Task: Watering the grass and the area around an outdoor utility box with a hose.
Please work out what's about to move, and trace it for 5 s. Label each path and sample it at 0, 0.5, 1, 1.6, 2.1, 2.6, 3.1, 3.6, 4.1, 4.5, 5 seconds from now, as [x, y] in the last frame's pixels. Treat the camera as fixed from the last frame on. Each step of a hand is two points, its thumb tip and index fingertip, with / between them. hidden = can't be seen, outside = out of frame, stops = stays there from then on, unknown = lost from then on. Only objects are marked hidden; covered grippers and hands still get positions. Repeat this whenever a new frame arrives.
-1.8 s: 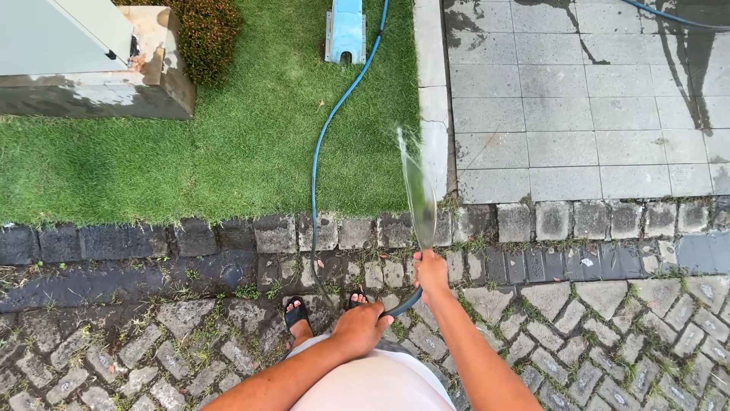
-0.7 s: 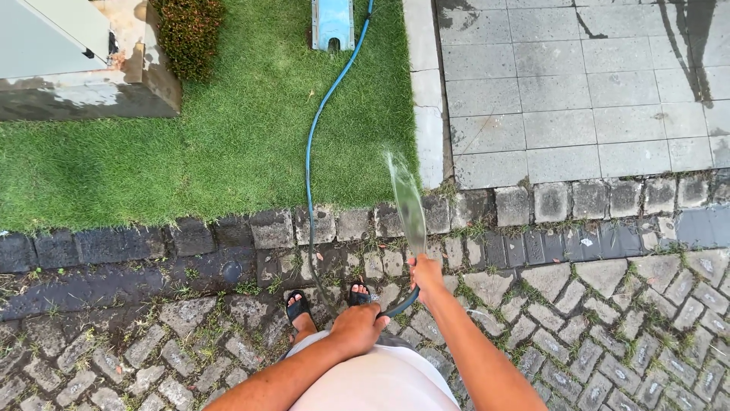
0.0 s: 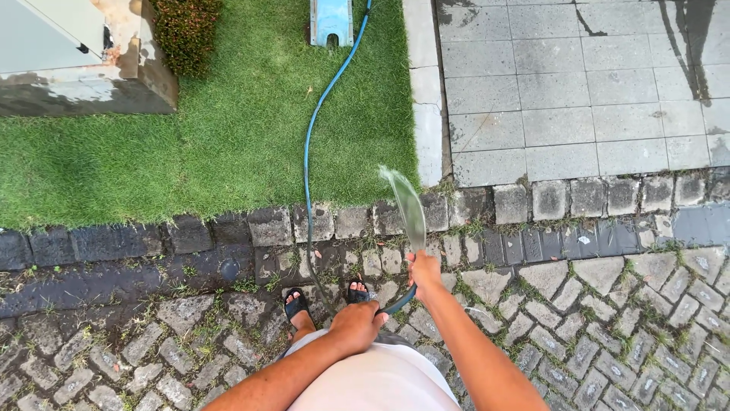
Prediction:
blue garden hose: [403, 301] [405, 301] [403, 295] [387, 291] [361, 293] [333, 288] [310, 291] [294, 292] [283, 285] [272, 276] [259, 258]
left hand: [386, 317]/[377, 318] [390, 316]/[379, 317] [389, 312]/[378, 313] [373, 310]/[364, 313] [346, 314]/[339, 318] [313, 309]/[309, 313] [288, 315]/[287, 313] [272, 317]/[275, 312] [262, 307]/[263, 313] [256, 297]/[257, 307] [245, 282]/[246, 294]
right hand: [421, 250]/[409, 259] [423, 248]/[413, 256] [413, 241]/[404, 250] [385, 239]/[381, 251] [352, 241]/[349, 255] [327, 237]/[323, 249] [305, 243]/[301, 255] [286, 244]/[284, 256] [276, 234]/[272, 245] [261, 220]/[259, 231] [249, 201]/[245, 209]

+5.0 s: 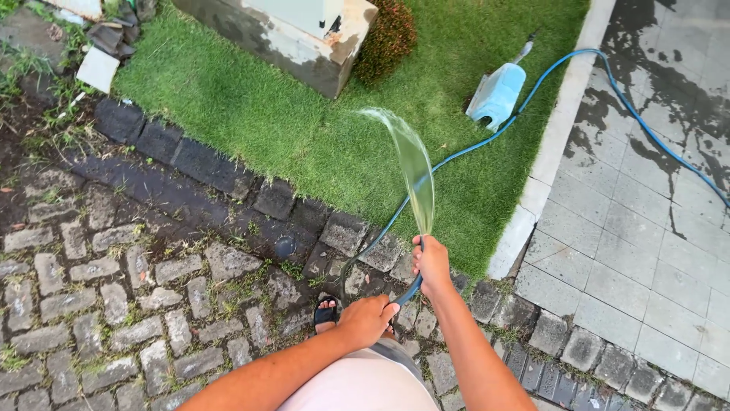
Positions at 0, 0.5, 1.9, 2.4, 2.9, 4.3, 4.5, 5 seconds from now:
blue garden hose: [411, 291] [433, 287] [504, 297] [504, 298] [501, 285] stops
left hand: [395, 306]/[384, 315] [419, 301]/[406, 312] [493, 311]/[481, 314] [495, 314]/[483, 316] [494, 302]/[484, 306] [488, 304]/[478, 306] [489, 306]/[478, 308] [494, 305]/[482, 309]
right hand: [424, 239]/[415, 243] [452, 235]/[441, 237] [529, 243]/[517, 242] [526, 243]/[513, 244] [520, 226]/[508, 228] [511, 230]/[500, 233] [513, 233]/[501, 236] [519, 235]/[507, 237]

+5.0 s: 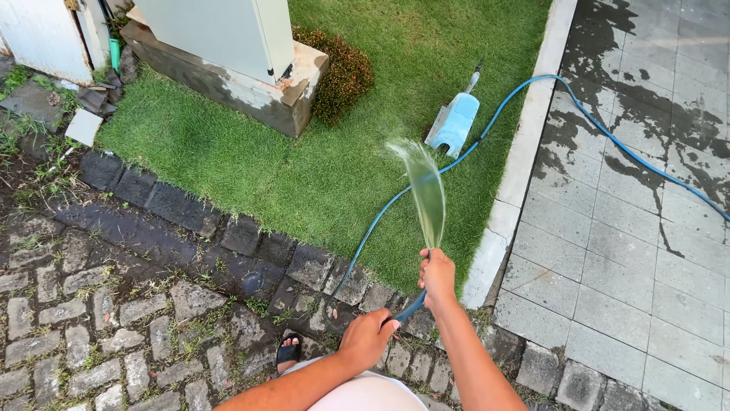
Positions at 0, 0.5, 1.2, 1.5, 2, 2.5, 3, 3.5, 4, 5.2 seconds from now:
blue garden hose: [412, 308] [421, 299] [420, 302] [413, 302] [400, 285] [384, 282] [353, 285] [331, 289] [340, 302] [414, 335]
left hand: [396, 323]/[387, 329] [406, 314]/[398, 316] [404, 316]/[395, 320] [399, 315]/[389, 321] [386, 303]/[379, 309] [369, 300]/[363, 306] [337, 303]/[330, 310] [311, 305]/[304, 310] [315, 314]/[307, 319] [395, 350]/[389, 350]
right hand: [433, 252]/[422, 255] [447, 240]/[436, 242] [445, 247]/[435, 250] [432, 245]/[422, 248] [413, 226]/[404, 231] [396, 222]/[387, 228] [362, 224]/[354, 231] [355, 232]/[346, 237] [375, 248]/[365, 251] [442, 279]/[431, 283]

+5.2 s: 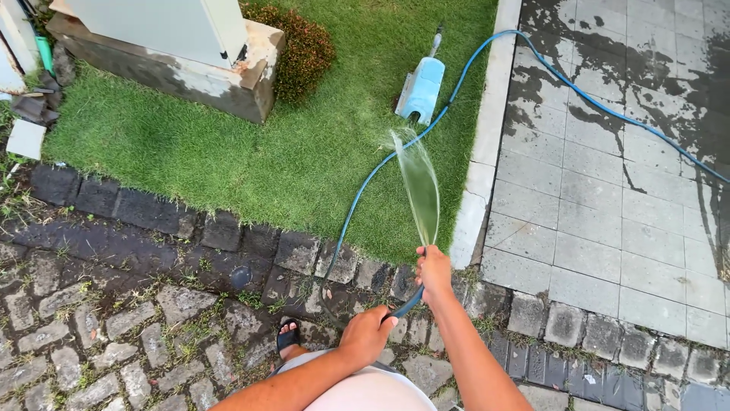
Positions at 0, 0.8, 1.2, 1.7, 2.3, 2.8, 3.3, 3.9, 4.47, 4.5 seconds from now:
blue garden hose: [409, 304] [449, 311] [468, 295] [477, 298] [467, 319] [466, 320] [467, 322] [457, 324] [432, 316] [431, 317]
left hand: [394, 320]/[388, 321] [435, 324]/[424, 327] [453, 307]/[441, 309] [460, 309]/[448, 313] [454, 330]/[439, 333] [453, 331]/[438, 335] [454, 332]/[439, 337] [446, 336]/[433, 337] [424, 331]/[410, 337] [423, 331]/[408, 338]
right hand: [429, 248]/[419, 253] [476, 256]/[463, 259] [500, 241]/[487, 243] [509, 246]/[496, 250] [497, 267]/[485, 270] [497, 271]/[484, 273] [497, 273]/[485, 275] [481, 272]/[470, 275] [444, 260]/[434, 267] [442, 261]/[432, 267]

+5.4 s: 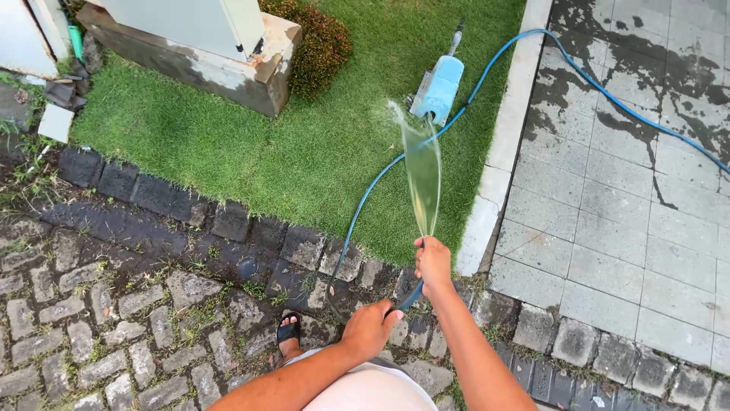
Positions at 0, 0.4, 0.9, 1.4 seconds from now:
blue garden hose: [411, 299] [409, 294] [404, 272] [381, 307]
left hand: [399, 314]/[387, 318] [398, 310]/[387, 316] [393, 287]/[382, 295] [362, 191]/[370, 206]
right hand: [428, 238]/[418, 244] [418, 235]/[408, 240] [419, 209]/[408, 215] [403, 229]/[388, 237]

